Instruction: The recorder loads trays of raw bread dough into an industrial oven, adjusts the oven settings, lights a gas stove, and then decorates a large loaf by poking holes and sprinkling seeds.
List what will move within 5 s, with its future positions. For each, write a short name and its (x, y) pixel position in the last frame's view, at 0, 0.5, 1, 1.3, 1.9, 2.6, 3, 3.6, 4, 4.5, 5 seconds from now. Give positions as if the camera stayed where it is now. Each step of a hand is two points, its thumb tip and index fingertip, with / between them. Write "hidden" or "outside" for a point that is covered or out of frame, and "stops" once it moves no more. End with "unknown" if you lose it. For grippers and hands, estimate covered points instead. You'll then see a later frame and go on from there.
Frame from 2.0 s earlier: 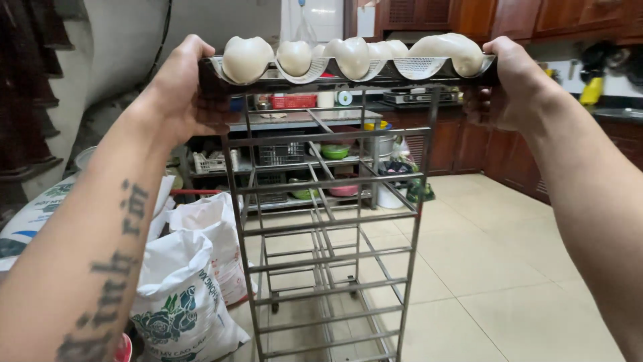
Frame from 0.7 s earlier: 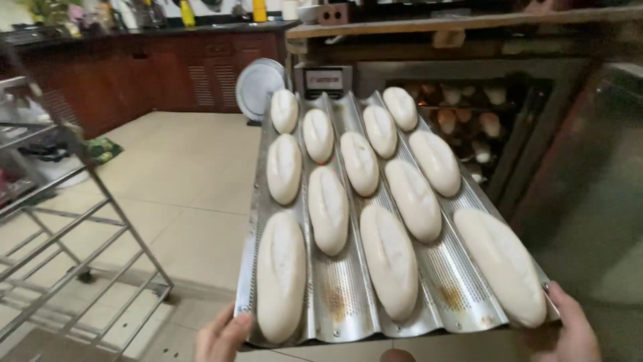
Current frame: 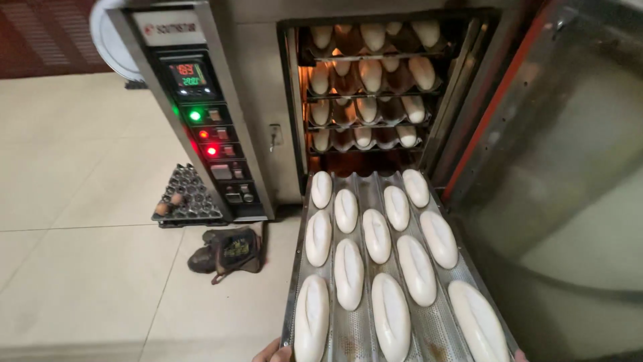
perforated metal tray of dough loaves: (351, 256) (375, 236) (373, 214) (371, 203) (367, 180) (363, 163) (359, 159) (364, 163) stops

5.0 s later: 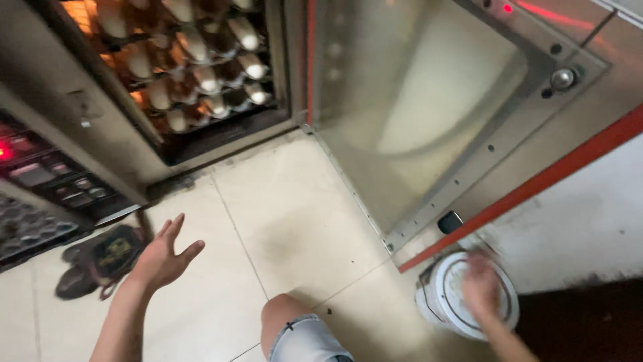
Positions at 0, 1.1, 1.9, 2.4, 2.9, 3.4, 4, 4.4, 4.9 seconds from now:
steel oven door with glass window: (437, 106) (237, 67) (203, 53) (192, 66) (183, 104) stops
left hand: (200, 244)/(180, 215) (64, 268)/(47, 252) (62, 263)/(48, 254) (60, 257)/(47, 249) (35, 282)/(23, 274) (3, 301)/outside (15, 290)/outside stops
right hand: (474, 266)/(471, 257) (153, 202)/(173, 207) (105, 133)/(134, 139) (98, 128)/(132, 132) (56, 168)/(61, 155) (82, 186)/(82, 165) (75, 185)/(78, 164) (82, 189)/(83, 169) (82, 188)/(83, 169)

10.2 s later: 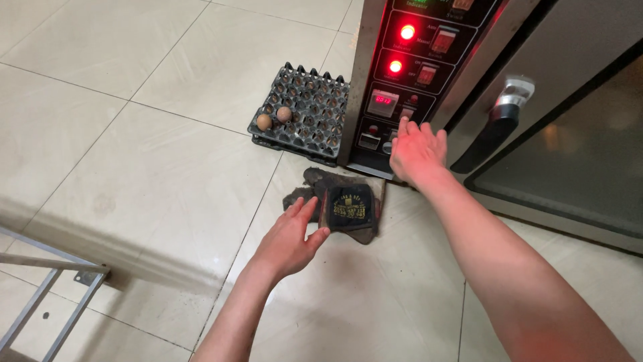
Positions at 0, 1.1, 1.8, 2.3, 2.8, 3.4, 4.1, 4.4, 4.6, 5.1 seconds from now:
left hand: (326, 229)/(313, 199) (301, 232)/(288, 202) unknown
right hand: (395, 140)/(407, 119) (388, 160)/(399, 140) (386, 166)/(395, 151) (398, 190)/(404, 187) (414, 202)/(420, 213) outside (632, 304)/(607, 335) unknown

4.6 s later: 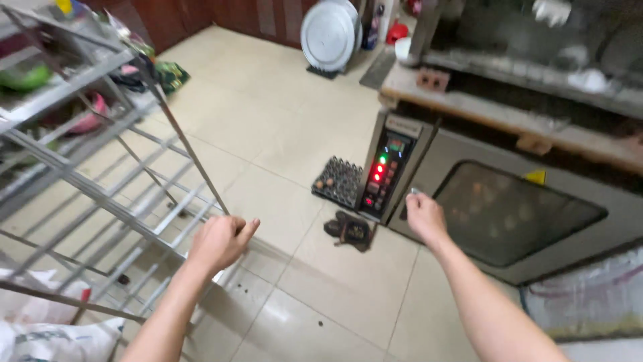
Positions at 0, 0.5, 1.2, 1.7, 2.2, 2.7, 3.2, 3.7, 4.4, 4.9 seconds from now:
left hand: (255, 224)/(241, 246) (212, 165)/(202, 191) outside/(265, 13) outside outside outside outside outside outside outside
right hand: (409, 198)/(407, 205) (388, 126)/(380, 150) (261, 10)/(259, 18) outside outside outside outside outside outside outside

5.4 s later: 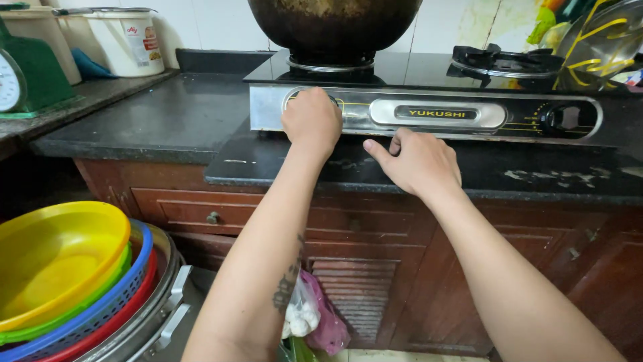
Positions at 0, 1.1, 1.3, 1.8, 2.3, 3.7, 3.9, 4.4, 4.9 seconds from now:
left hand: (329, 106)/(316, 110) (332, 94)/(330, 124) (332, 96)/(332, 125) (334, 100)/(335, 126) (333, 101)/(331, 125) (328, 157)/(317, 160) (327, 162)/(317, 161) (336, 177)/(324, 166) outside
right hand: (369, 146)/(396, 160) (373, 143)/(397, 162) (373, 142)/(397, 163) (373, 141)/(398, 163) (375, 142)/(399, 164) (372, 144)/(398, 164) (372, 147)/(397, 165) (382, 166)/(406, 173) (360, 294)/(377, 260)

